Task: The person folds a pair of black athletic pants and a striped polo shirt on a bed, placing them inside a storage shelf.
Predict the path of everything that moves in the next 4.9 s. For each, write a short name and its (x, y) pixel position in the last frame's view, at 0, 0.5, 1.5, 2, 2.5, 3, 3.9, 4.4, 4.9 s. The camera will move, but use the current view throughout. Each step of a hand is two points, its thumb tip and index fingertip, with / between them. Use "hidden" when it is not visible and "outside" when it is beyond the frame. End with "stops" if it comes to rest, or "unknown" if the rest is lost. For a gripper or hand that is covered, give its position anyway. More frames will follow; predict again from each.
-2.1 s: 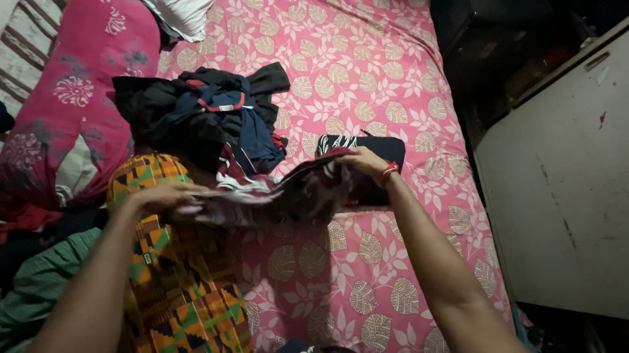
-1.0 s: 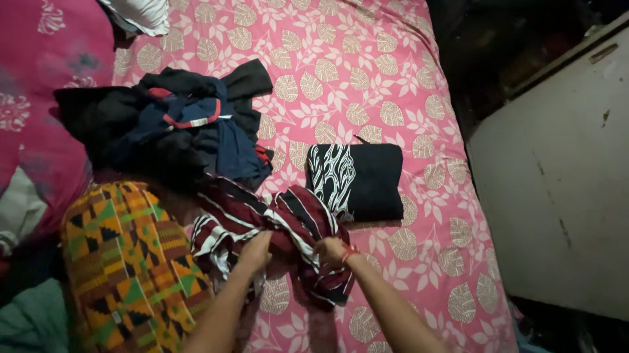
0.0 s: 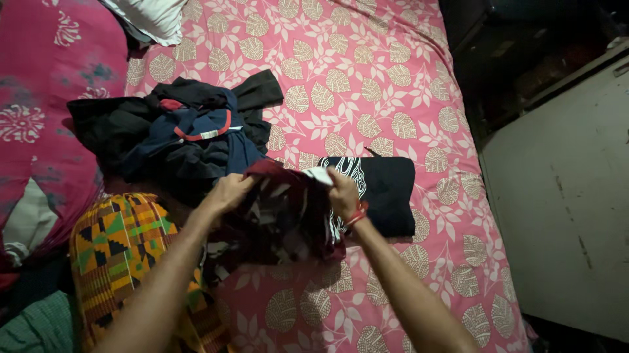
maroon striped polo shirt: (280, 216) (298, 200) (279, 206) (267, 203) (278, 205) (282, 211) (264, 235) (240, 218) (225, 227)
left hand: (255, 175)/(247, 184) (264, 200)/(271, 166) (204, 164)/(205, 165) (212, 156)/(214, 153) (209, 156)/(219, 151) (233, 157)/(222, 150) (248, 182)/(237, 198) (165, 163)/(161, 161) (277, 241)/(291, 211)
right hand: (333, 181)/(324, 174) (337, 128)/(336, 151) (366, 174)/(374, 171) (341, 130)/(339, 127) (356, 133)/(349, 134) (326, 164)/(335, 169) (256, 189)/(257, 184) (276, 192)/(273, 185) (349, 186)/(351, 182)

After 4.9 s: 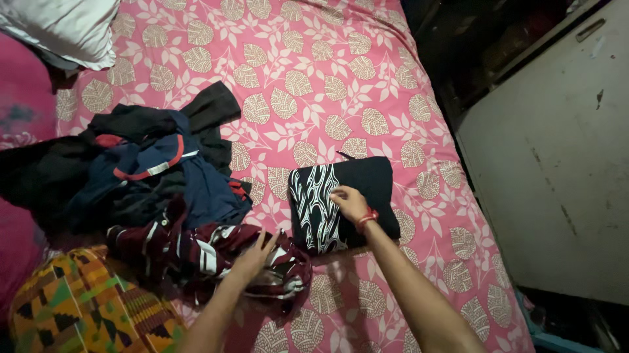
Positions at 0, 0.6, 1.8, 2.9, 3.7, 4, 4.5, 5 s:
maroon striped polo shirt: (211, 257) (196, 258) stops
black pants with white flame print: (342, 204) (374, 192) outside hidden hidden hidden outside outside
left hand: (266, 268)/(275, 233) (308, 216)/(284, 209) (359, 238)/(366, 246) (525, 341)/(495, 313) outside/(613, 324) outside outside outside
right hand: (332, 197)/(334, 191) (370, 200)/(398, 184) (421, 263)/(411, 241) outside/(570, 318) outside outside outside outside

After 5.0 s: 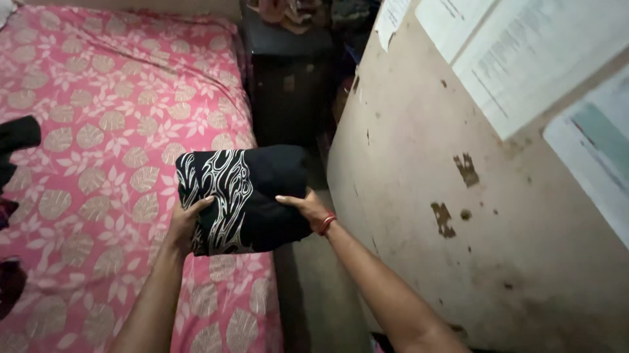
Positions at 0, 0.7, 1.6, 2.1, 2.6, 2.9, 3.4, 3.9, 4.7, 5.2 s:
black pants with white flame print: (245, 199) (266, 85) outside outside outside outside outside outside (394, 31) (387, 22)
left hand: (211, 199)/(211, 189) (238, 95)/(235, 91) (267, 6)/(265, 4) outside outside outside outside outside (410, 15)/(418, 10) (393, 11)/(398, 5)
right hand: (280, 198)/(284, 186) (290, 96)/(292, 92) (309, 20)/(314, 17) outside (337, 2)/(346, 6) (342, 1)/(351, 4) (357, 12)/(365, 19) (373, 19)/(382, 26) (422, 34)/(432, 39) (411, 30)/(425, 38)

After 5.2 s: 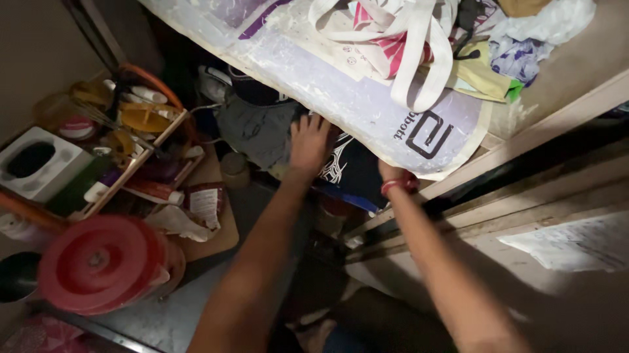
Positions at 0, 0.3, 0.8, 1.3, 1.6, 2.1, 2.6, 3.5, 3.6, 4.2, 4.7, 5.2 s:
black pants with white flame print: (352, 165) (330, 155) (273, 143) stops
white and lavender printed plastic bag: (349, 88) (349, 88) (349, 88) (349, 88) (349, 88) (349, 88) (220, 58) (223, 38) (223, 24) (220, 23) (197, 20) (197, 20)
left hand: (333, 134)/(329, 117) (298, 166)/(300, 147) (188, 191)/(183, 187) outside outside (69, 221)/(65, 214) (267, 109)/(247, 107) (299, 44)/(292, 60) (301, 42)/(295, 54) (305, 83)/(284, 96) (236, 125)/(218, 157) (148, 271)/(137, 273)
right hand: (382, 138)/(404, 130) (311, 166)/(332, 135) (202, 217)/(205, 186) (46, 309)/(38, 270) (7, 327)/outside (115, 230)/(123, 215) (304, 146)/(324, 120) (324, 130)/(323, 133) (322, 130)/(327, 111) (317, 133)/(330, 130) (248, 207)/(252, 186) (196, 296)/(190, 266)

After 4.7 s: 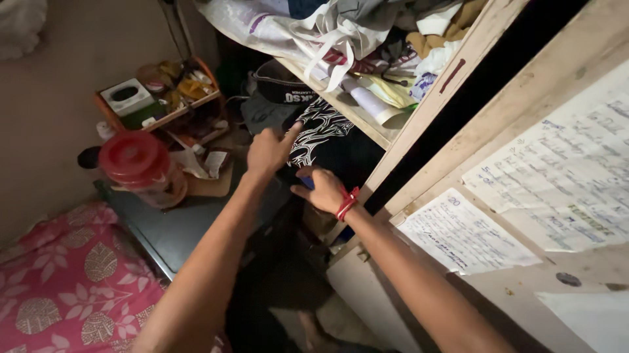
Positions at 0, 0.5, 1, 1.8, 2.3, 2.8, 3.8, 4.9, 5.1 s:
left hand: (298, 124)/(281, 146) (216, 210)/(206, 214) (133, 328)/(128, 327) outside outside outside unknown
right hand: (292, 187)/(299, 173) (241, 235)/(243, 215) (161, 347)/(148, 308) outside outside outside unknown

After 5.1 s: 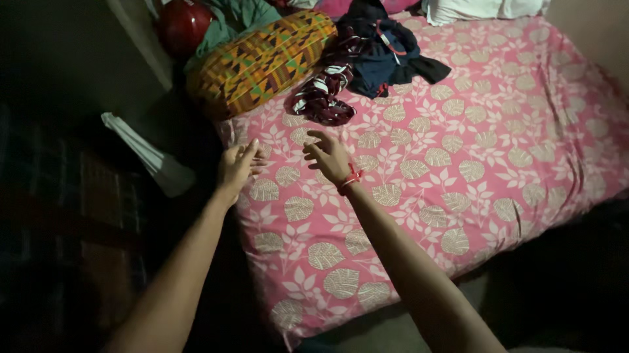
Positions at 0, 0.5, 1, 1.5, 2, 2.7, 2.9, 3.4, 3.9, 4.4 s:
maroon striped polo shirt: (326, 86) (326, 86) (326, 86) (326, 86) (326, 86) (326, 86) (326, 86) (373, 81) (391, 63) (405, 88)
left hand: (255, 142)/(260, 152) (266, 113)/(270, 125) (282, 84)/(285, 98) (307, 65)/(307, 78) (341, 38)/(339, 53) (365, 55)/(365, 61) (368, 61)/(367, 67) (362, 91)/(356, 93) (392, 79)/(392, 84) (390, 85)/(384, 95)
right hand: (306, 144)/(307, 134) (319, 135)/(322, 126) (337, 124)/(344, 118) (353, 106)/(360, 99) (385, 76)/(392, 73) (403, 74)/(409, 73) (405, 74)/(411, 74) (402, 77)/(409, 76) (402, 106)/(407, 107) (451, 81)/(442, 79)

